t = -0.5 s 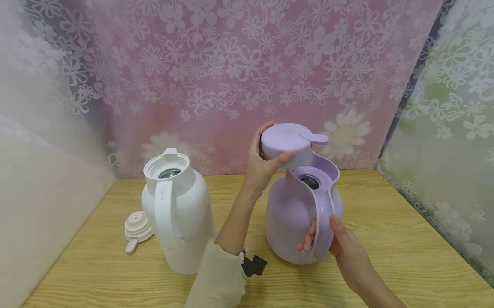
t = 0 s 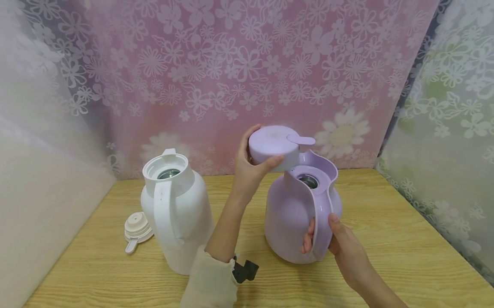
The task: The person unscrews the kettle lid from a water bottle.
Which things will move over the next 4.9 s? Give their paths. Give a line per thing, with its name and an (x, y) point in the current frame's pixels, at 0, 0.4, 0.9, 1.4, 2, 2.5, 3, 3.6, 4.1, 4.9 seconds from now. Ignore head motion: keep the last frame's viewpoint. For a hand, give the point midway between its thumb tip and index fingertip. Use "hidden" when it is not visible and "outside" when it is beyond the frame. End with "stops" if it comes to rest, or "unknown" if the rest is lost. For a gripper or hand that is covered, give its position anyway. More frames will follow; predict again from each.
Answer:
purple kettle lid: (274, 146) (266, 150) (252, 163) (241, 180) (235, 203) (239, 215) (242, 218) (244, 221) (248, 225) (252, 231)
left hand: (276, 139) (268, 144) (255, 158) (246, 176) (241, 199) (248, 210) (250, 213) (254, 217) (263, 223) (266, 232)

